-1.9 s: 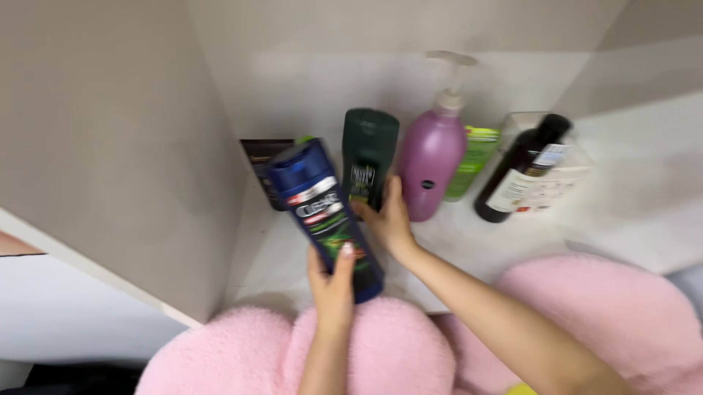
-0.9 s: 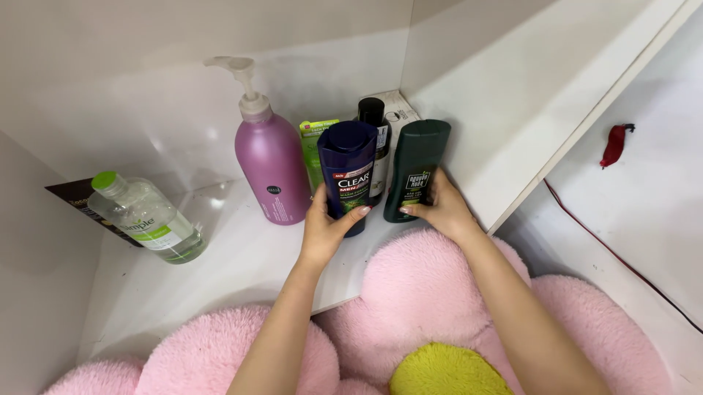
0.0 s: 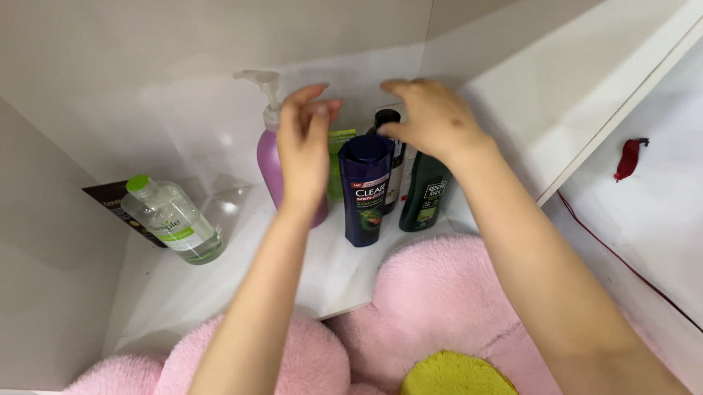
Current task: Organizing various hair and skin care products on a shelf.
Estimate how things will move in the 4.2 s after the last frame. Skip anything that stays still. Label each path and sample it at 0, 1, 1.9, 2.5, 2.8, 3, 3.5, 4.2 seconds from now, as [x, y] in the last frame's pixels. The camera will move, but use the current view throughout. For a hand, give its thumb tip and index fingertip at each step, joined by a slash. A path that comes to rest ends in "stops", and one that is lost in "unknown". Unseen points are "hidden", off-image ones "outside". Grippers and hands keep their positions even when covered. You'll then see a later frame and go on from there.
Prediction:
dark brown bottle with cream label: [390, 154] [303, 95] [98, 271] [128, 244] [121, 241] [110, 247] [101, 257] [94, 257]
clear Simple bottle with green cap: [176, 222] [176, 222] [176, 222] [175, 206] [181, 214] [205, 231] [309, 217] [315, 219]
pink pump bottle: [275, 165] [275, 165] [275, 165] [275, 165] [275, 165] [275, 165] [275, 165] [306, 152]
left hand: [323, 109]/[322, 93] [345, 143]/[244, 76] [136, 273]/[86, 257] [176, 270]/[98, 250] [175, 265]/[103, 253] [170, 269]/[81, 257] [172, 279]/[62, 275] [319, 199]/[281, 152]
right hand: [387, 130]/[386, 89] [283, 128]/[228, 108] [189, 310]/[179, 256] [184, 245]/[218, 188] [184, 252]/[216, 205] [209, 269]/[236, 216] [302, 257]/[320, 214] [313, 254]/[335, 212]

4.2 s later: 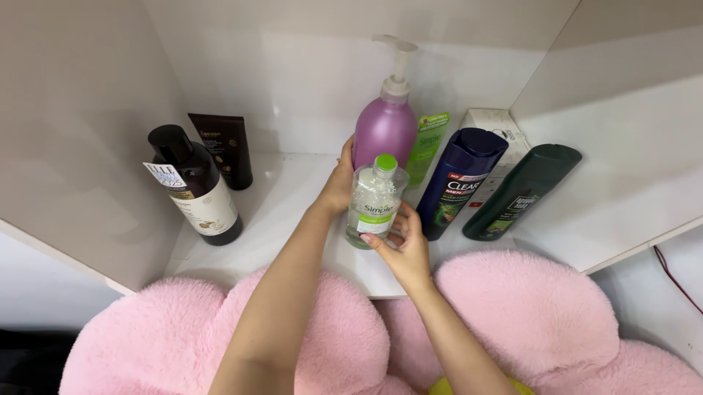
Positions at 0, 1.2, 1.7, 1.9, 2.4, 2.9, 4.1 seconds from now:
pink pump bottle: [384, 137] [282, 174] [273, 176] [274, 180] [269, 176] [256, 168] [258, 178]
dark brown Cocoon tube: [225, 149] [225, 149] [225, 149] [240, 142] [262, 131] [319, 178] [321, 217]
left hand: [384, 186]/[357, 133] [307, 233]/[270, 179] [301, 239]/[263, 182] [302, 241]/[263, 183] [297, 237]/[257, 179] [287, 220]/[230, 179] [335, 254]/[296, 219]
right hand: [367, 237]/[395, 203] [377, 209]/[386, 188] unknown

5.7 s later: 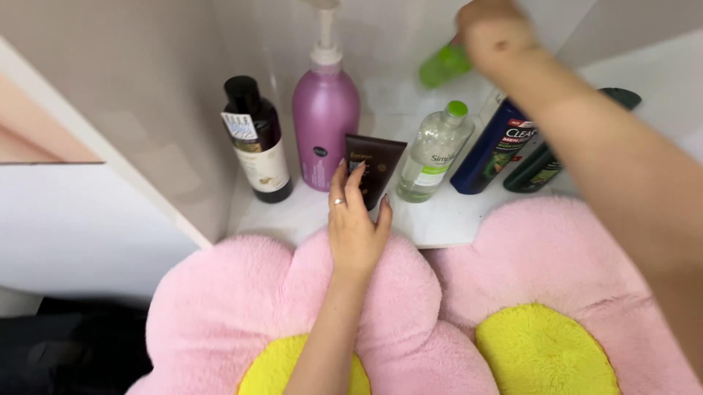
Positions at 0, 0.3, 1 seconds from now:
green Simple tube: [447, 64] [546, 59] [477, 179]
left hand: [384, 201]/[357, 164] [383, 194]/[367, 163] [462, 206]/[444, 174]
right hand: [468, 36]/[467, 36] [624, 45]/[621, 42] [472, 176]/[482, 148]

